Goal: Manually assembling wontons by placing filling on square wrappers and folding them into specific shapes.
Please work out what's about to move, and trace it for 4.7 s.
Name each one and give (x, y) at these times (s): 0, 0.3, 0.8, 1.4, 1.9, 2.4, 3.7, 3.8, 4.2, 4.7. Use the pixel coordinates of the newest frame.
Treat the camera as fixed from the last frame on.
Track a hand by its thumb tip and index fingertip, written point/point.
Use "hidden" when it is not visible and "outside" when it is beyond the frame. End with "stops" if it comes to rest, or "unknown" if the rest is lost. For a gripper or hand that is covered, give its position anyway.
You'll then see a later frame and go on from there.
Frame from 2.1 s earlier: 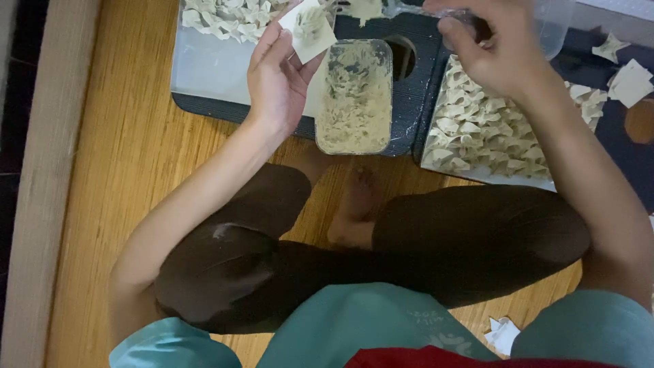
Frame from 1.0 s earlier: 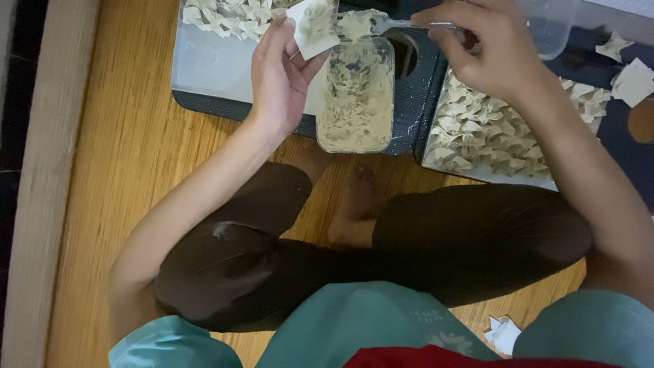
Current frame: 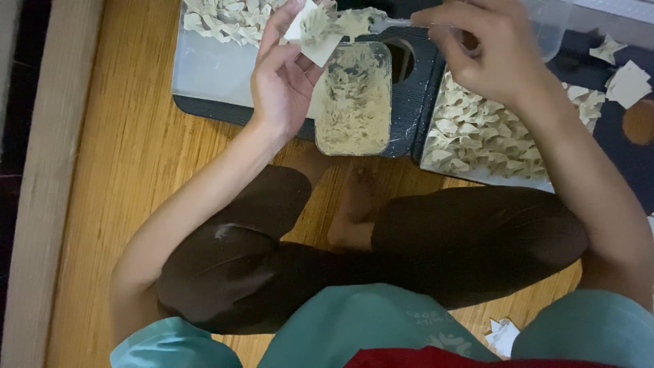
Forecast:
square wonton wrapper with filling: (315, 31) (304, 29) (300, 34) (301, 34) (300, 32) (297, 30) (301, 26) (301, 26) (304, 30) (305, 32)
metal fork: (396, 22) (393, 43) (389, 70) (377, 70) (380, 68) (392, 42) (396, 8) (399, 4) (392, 22) (395, 28)
left hand: (298, 54)/(297, 4) (289, 42)/(272, 3) (284, 45)/(278, 11) (287, 47)/(277, 8) (286, 44)/(275, 4) (282, 45)/(272, 3) (284, 44)/(277, 0) (285, 44)/(279, 2) (288, 47)/(285, 3) (289, 46)/(287, 6)
right hand: (436, 27)/(419, 22) (457, 10)/(455, 12) (421, 53)/(421, 64) (398, 64)/(393, 64) (405, 63)/(399, 58) (430, 38)/(418, 40) (442, 18)/(434, 10) (443, 16)/(435, 6) (430, 27)/(419, 23) (438, 34)/(424, 29)

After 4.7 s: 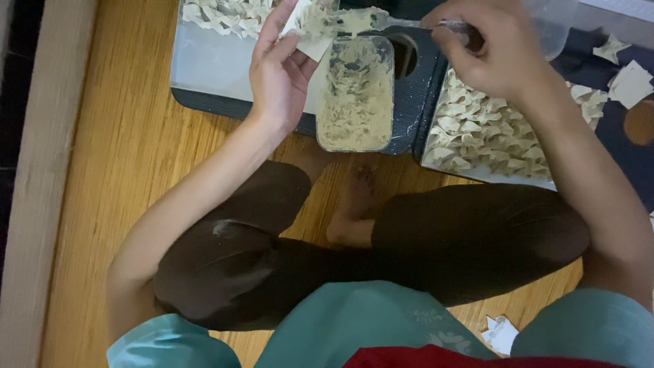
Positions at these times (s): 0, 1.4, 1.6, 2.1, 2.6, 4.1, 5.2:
square wonton wrapper with filling: (310, 27) (327, 35) (331, 35) (330, 31) (327, 30) (312, 22) (354, 24)
metal fork: (401, 22) (421, 8) outside (424, 7) (434, 14) (402, 71) hidden
left hand: (293, 41)/outside (312, 47)/outside (318, 46)/outside (315, 43)/outside (313, 41)/outside (296, 35)/outside (344, 49)/outside
right hand: (443, 29)/(430, 24) (468, 15)/(462, 9) (482, 8)/(476, 2) (470, 17)/(457, 6) (480, 24)/(473, 13) (412, 66)/(401, 48) (375, 56)/(366, 32)

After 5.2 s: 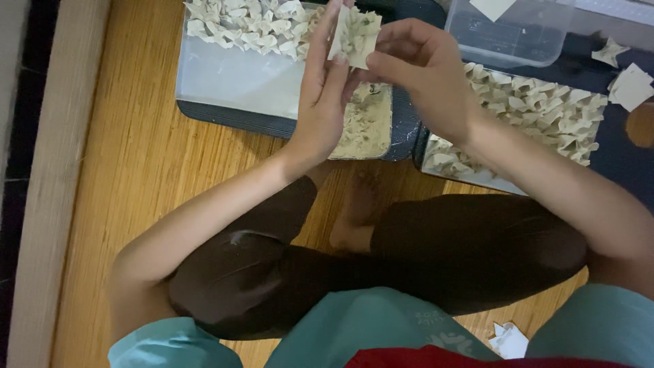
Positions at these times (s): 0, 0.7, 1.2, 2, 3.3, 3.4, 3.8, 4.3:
square wonton wrapper with filling: (354, 37) (359, 52) (360, 60) (358, 69) (355, 62) (356, 62) (370, 52) (397, 48)
left hand: (344, 60)/(335, 8) (371, 90)/(343, 28) (371, 94)/(342, 33) (363, 88)/(336, 34) (357, 76)/(322, 26) (356, 76)/(325, 23) (379, 75)/(346, 14) (385, 86)/(382, 61)
right hand: (373, 66)/(365, 44) (385, 67)/(375, 53) (388, 72)/(381, 61) (387, 73)/(376, 60) (385, 91)/(373, 73) (380, 91)/(367, 69) (382, 67)/(384, 52) (404, 58)/(405, 30)

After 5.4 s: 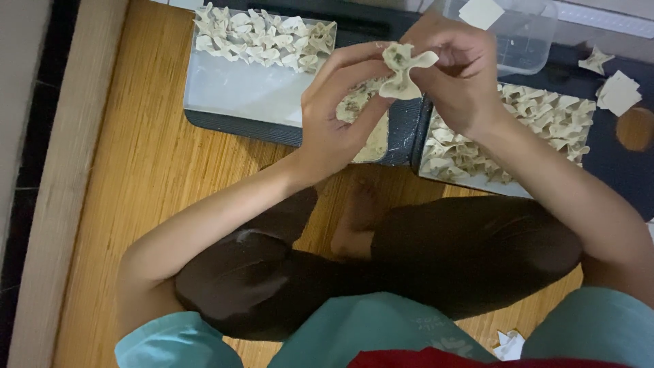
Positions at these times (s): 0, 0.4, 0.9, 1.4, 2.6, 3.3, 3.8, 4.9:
square wonton wrapper with filling: (404, 68) (400, 77) (397, 73) (397, 72) (392, 71) (389, 72) (383, 63) (312, 76)
left hand: (397, 95)/(392, 70) (394, 91)/(393, 74) (391, 90)/(387, 68) (388, 87)/(387, 70) (383, 88)/(381, 68) (380, 86)/(377, 66) (298, 62)/(291, 39) (170, 87)/(58, 65)
right hand: (405, 70)/(409, 62) (404, 71)/(408, 69) (406, 78)/(411, 66) (407, 74)/(411, 66) (401, 71)/(406, 64) (406, 77)/(401, 65) (399, 64)/(393, 58) (323, 65)/(318, 59)

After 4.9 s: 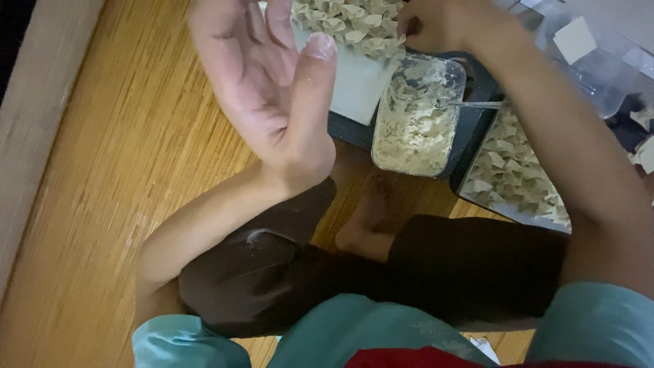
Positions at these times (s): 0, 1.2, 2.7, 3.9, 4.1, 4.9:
left hand: (324, 46)/outside (341, 44)/(330, 16) (369, 67)/(373, 40) (590, 219)/(639, 211) (596, 251)/(646, 248) (653, 325)/outside
right hand: (412, 41)/(404, 30) (401, 49)/(403, 33) (401, 45)/(410, 32) (589, 224)/(591, 210) (595, 229)/(595, 214) (592, 240)/(589, 225)

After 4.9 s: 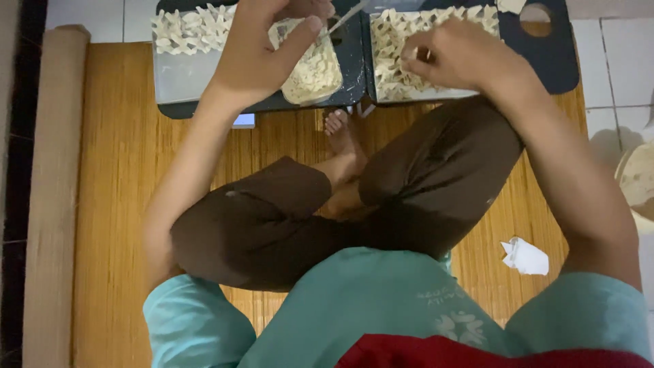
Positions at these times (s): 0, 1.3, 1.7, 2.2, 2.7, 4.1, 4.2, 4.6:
metal fork: (341, 20) (341, 20) (341, 20) (341, 20) (341, 20) (304, 26) (306, 32) (300, 38)
plain square wonton wrapper: outside outside outside outside outside (254, 86) (256, 85) (258, 83)
left hand: (318, 25)/(330, 6) (290, 69)/(297, 56) (304, 63)/(302, 43) (299, 60)/(300, 32) (295, 61)/(298, 37) (251, 85)/(242, 68) stops
right hand: (415, 62)/(412, 57) outside outside outside outside (314, 7)/(313, 11) (316, 12)/(319, 17) (314, 24)/(316, 27)

